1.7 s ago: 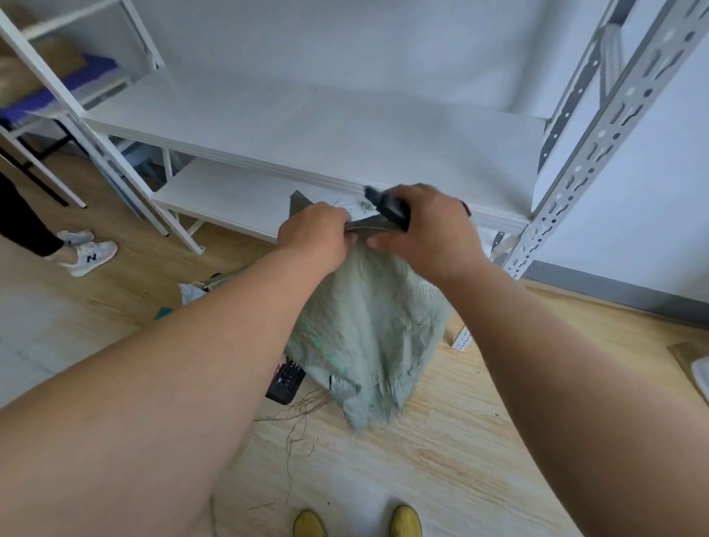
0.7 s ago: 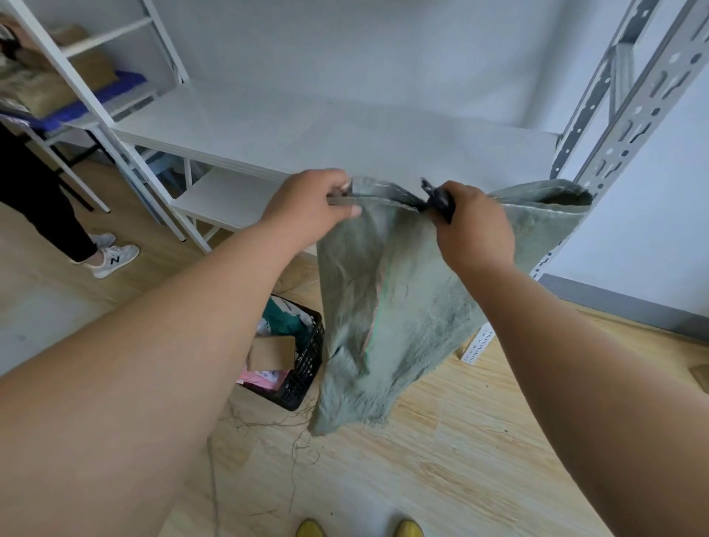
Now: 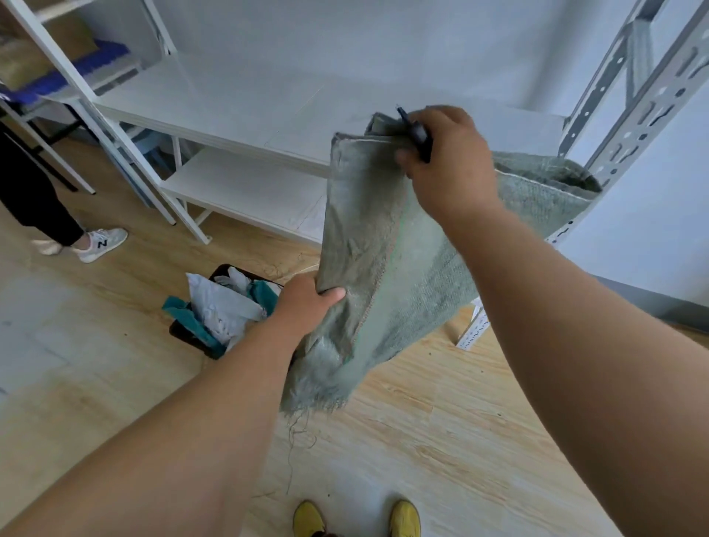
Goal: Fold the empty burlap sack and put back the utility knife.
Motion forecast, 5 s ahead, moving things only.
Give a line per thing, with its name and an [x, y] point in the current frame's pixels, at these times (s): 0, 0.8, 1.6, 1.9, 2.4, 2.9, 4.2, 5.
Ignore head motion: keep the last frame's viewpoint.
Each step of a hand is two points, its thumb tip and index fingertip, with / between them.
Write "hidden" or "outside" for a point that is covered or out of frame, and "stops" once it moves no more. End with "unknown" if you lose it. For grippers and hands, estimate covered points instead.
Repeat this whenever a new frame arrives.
green woven sack: [393, 260] [376, 300] [343, 307] [356, 295] [289, 318] [301, 335] [322, 331] [309, 318]
black utility knife: [421, 138] [389, 198] [406, 234] [445, 334] [403, 325] [422, 275] [347, 290] [340, 279]
left hand: [345, 290]/[339, 288] [276, 333]/[266, 326] [293, 266]/[311, 273] [282, 247]/[313, 256] [178, 296]/[208, 290] [180, 295]/[189, 303] [337, 339]/[290, 294] [303, 334]/[299, 320]
right hand: [405, 146]/[404, 120] [412, 218]/[398, 191] [390, 229]/[387, 200] [424, 299]/[437, 308] [373, 299]/[382, 302] [388, 248]/[404, 253] [326, 266]/[331, 264] [288, 258]/[302, 250]

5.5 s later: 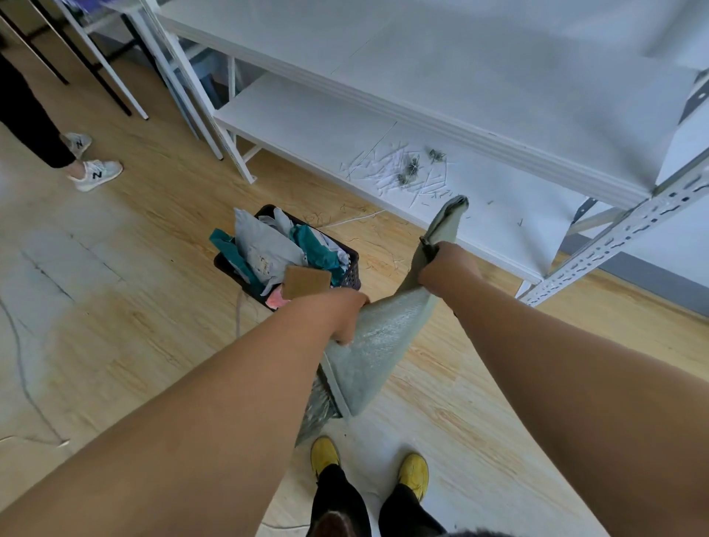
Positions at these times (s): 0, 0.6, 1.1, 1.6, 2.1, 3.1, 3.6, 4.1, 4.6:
green woven sack: [385, 327] [385, 305] [453, 290] [542, 342] [599, 366] [530, 344] stops
black utility knife: [429, 250] [478, 239] [618, 251] outside outside [671, 341] outside outside [693, 237]
left hand: [345, 330]/[362, 310] [400, 248]/[398, 231] [512, 233]/[509, 240] [617, 259]/[632, 267] outside [623, 345]/[613, 344] outside outside [691, 248]/[686, 271]
right hand: [430, 265]/[430, 266] [474, 261]/[449, 247] [583, 259]/[592, 264] outside outside [667, 350]/[666, 343] outside outside outside/[681, 218]

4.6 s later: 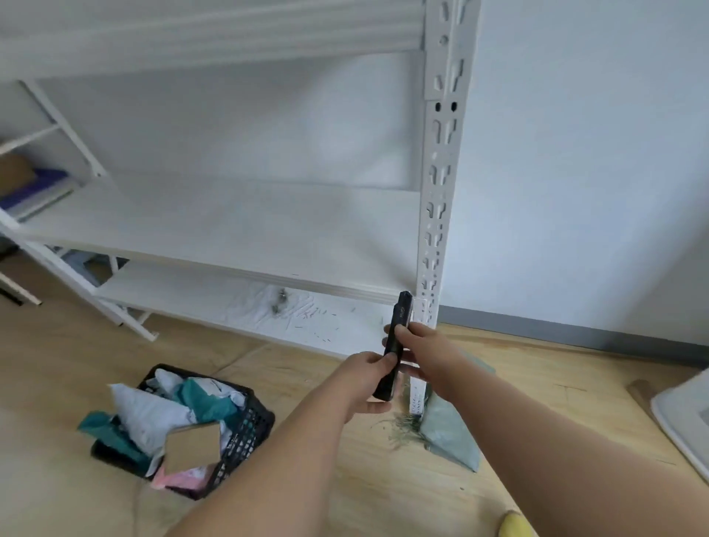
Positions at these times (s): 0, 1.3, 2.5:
black utility knife: [393, 345] [357, 244] [383, 255]
left hand: [393, 355]/[397, 374] [333, 255]/[344, 243] [360, 278]/[379, 258]
right hand: [397, 329]/[384, 332] [350, 257]/[361, 253] [382, 279]/[393, 271]

